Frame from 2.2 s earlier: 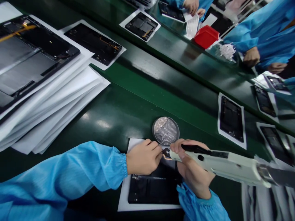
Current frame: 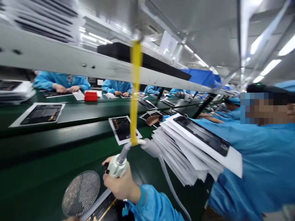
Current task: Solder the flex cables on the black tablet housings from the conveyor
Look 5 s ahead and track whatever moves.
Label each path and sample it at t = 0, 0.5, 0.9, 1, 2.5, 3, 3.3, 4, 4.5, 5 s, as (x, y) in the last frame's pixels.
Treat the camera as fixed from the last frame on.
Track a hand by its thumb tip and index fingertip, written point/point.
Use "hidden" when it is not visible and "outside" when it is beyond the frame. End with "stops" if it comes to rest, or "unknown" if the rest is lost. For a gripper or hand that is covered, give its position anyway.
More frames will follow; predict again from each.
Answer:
white electric screwdriver: (117, 167) (119, 162) (137, 145) (150, 138) hidden hidden (121, 159) (91, 181) (94, 180) (101, 196)
black tablet housing on white sheet: (108, 212) (108, 212) (99, 218) (96, 220) (40, 158) stops
black tablet housing on white sheet: (124, 128) (124, 128) (124, 128) (124, 128) (112, 132) outside outside outside stops
right hand: (103, 177)/(106, 167) (109, 172)/(114, 166) (128, 150)/(130, 149) (136, 141)/(138, 139) unknown

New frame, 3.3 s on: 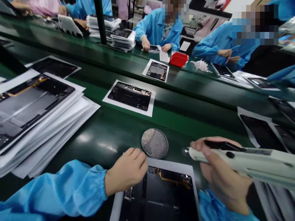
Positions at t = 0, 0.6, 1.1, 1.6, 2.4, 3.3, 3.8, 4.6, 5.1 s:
white electric screwdriver: (247, 161) (187, 148) (187, 149) (211, 181) (213, 183) (201, 178) (205, 180) (188, 149) (187, 148)
black tablet housing on white sheet: (158, 196) (150, 202) stops
left hand: (141, 165)/(143, 163) (145, 164)/(142, 169) (145, 164)/(142, 169) (140, 169)/(140, 170) (154, 172)/(150, 172) (153, 179)/(149, 177) (153, 181)/(152, 174) (155, 186)/(155, 176) (154, 185)/(154, 175)
right hand: (200, 145)/(208, 140) (162, 145)/(163, 138) (161, 145)/(161, 140) (179, 168)/(181, 158) (174, 168)/(175, 160) (167, 166)/(168, 160) (169, 166)/(171, 158) (162, 143)/(166, 137) (163, 143)/(166, 138)

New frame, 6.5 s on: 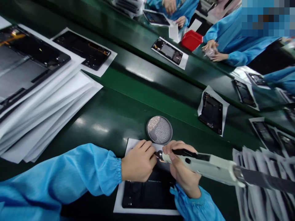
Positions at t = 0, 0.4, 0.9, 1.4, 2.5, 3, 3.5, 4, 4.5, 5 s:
white electric screwdriver: (203, 165) (293, 177) hidden hidden outside outside outside (215, 148) (209, 144) (205, 144)
black tablet housing on white sheet: (150, 181) (156, 179) (152, 165) (150, 82) (135, 76) stops
black tablet housing on white sheet: (212, 112) (212, 112) (212, 112) (212, 112) (206, 101) (225, 116) (166, 183) (153, 178) stops
left hand: (154, 164)/(152, 160) (150, 150)/(150, 147) (143, 154)/(150, 151) (172, 66)/(169, 63) (186, 99)/(181, 97) (199, 112)/(194, 97) (134, 156)/(145, 147) (147, 152)/(144, 155) stops
right hand: (171, 153)/(174, 149) (235, 150)/(246, 148) unknown

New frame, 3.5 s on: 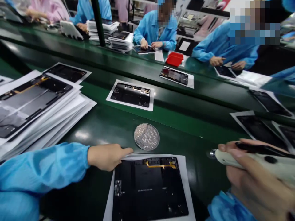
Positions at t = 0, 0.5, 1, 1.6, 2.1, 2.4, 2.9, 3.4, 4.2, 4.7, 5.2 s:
white electric screwdriver: (263, 165) (170, 141) (168, 139) (166, 140) (165, 140) (165, 142) (196, 152) (211, 146) (178, 160) (169, 158) (170, 163)
black tablet housing on white sheet: (148, 188) (138, 185) (138, 185) (138, 185) (138, 185) (138, 185) (141, 189) (143, 188) (137, 190) stops
left hand: (120, 161)/(133, 154) (135, 159)/(132, 162) (136, 157)/(134, 161) (136, 158)/(134, 161) (137, 158)/(135, 161) (137, 158)/(136, 160) (131, 161)/(134, 160) (141, 159)/(142, 159) (141, 166)/(140, 165) stops
right hand: (221, 144)/(234, 142) (150, 139)/(151, 131) (150, 140)/(149, 131) (149, 141)/(148, 133) (149, 140)/(148, 132) (148, 142)/(147, 133) (171, 147)/(179, 134) (179, 143)/(183, 132) (153, 154)/(155, 144) (150, 154)/(150, 145) (148, 157)/(147, 151)

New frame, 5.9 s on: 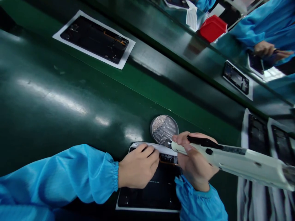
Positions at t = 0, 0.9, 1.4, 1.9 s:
white electric screwdriver: (228, 158) (225, 156) (219, 154) (252, 203)
left hand: (156, 169)/(159, 157) (155, 163)/(155, 158) (154, 154)/(150, 155) (156, 154)/(149, 156)
right hand: (184, 144)/(193, 136) (182, 139)/(191, 136) (179, 139)/(188, 135) (196, 170)/(206, 163)

